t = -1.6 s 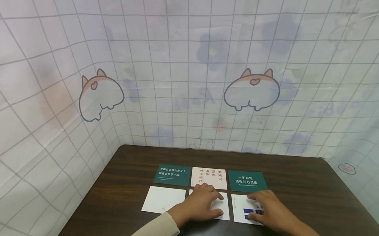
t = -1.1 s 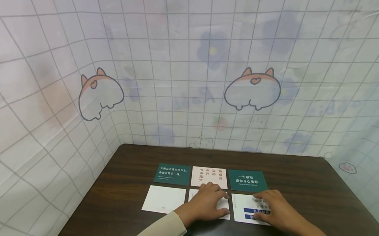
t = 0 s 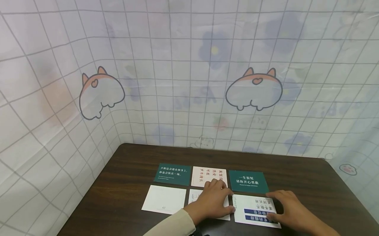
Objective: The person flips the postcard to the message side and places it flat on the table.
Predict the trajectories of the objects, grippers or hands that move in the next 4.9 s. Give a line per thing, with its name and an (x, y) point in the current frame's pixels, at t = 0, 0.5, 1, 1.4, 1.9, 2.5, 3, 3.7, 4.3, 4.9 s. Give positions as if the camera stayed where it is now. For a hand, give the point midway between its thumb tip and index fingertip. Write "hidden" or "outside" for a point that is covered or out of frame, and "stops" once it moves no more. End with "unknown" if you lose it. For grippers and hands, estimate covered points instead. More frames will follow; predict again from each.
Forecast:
white postcard with blue stripes: (255, 210) (255, 210) (255, 210) (255, 210) (255, 210) (255, 210) (257, 210) (257, 206) (256, 201) (256, 198)
right hand: (262, 203) (265, 204) (265, 204) (265, 204) (266, 204) (267, 204) (271, 198) stops

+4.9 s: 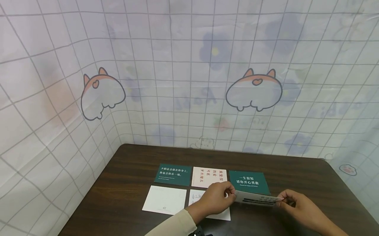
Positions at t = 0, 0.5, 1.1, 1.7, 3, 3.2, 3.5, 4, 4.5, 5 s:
white postcard with blue stripes: (256, 199) (257, 199) (256, 202) (257, 204) (256, 208) stops
left hand: (233, 192) (233, 194) (232, 196) (234, 200) (236, 204) (235, 204) (234, 206) (234, 206) (230, 201) (221, 196)
right hand: (273, 199) (273, 201) (274, 202) (272, 205) (270, 211) (270, 212) (270, 212) (269, 212) (265, 207) (255, 200)

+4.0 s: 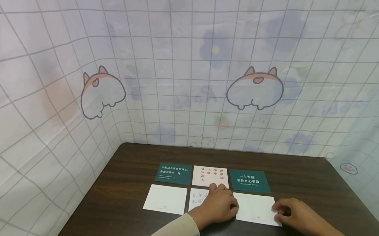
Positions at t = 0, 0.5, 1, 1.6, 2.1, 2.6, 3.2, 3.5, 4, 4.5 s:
left hand: (235, 205) (230, 200) (222, 194) (216, 191) (209, 189) (199, 184) (189, 180) (183, 177) (172, 173) (164, 168)
right hand: (270, 211) (266, 205) (255, 198) (248, 193) (240, 189) (234, 185) (227, 181) (223, 180) (216, 178) (210, 176)

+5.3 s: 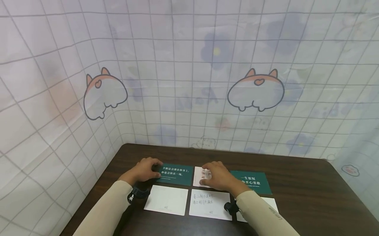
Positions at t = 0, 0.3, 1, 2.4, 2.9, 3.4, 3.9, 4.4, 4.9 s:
left hand: (162, 168) (163, 168) (163, 168) (163, 169) (163, 168) (163, 167) (162, 164) (162, 160) (159, 165)
right hand: (200, 172) (197, 171) (193, 170) (190, 172) (190, 172) (190, 171) (189, 168) (191, 164) (192, 169)

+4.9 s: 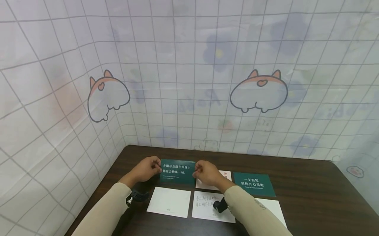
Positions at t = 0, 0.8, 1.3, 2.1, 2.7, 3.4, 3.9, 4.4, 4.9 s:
left hand: (162, 166) (161, 167) (162, 167) (163, 170) (162, 173) (163, 174) (163, 175) (162, 173) (170, 172)
right hand: (194, 171) (194, 171) (194, 170) (192, 173) (191, 177) (191, 178) (191, 179) (193, 176) (200, 176)

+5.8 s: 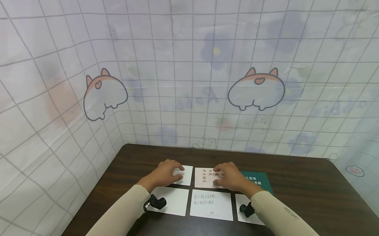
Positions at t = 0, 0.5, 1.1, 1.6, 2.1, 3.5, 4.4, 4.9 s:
left hand: (183, 172) (188, 171) (193, 172) (195, 172) (195, 172) (196, 172) (196, 171) (196, 166)
right hand: (212, 175) (218, 175) (224, 174) (224, 174) (224, 175) (224, 175) (225, 173) (227, 169)

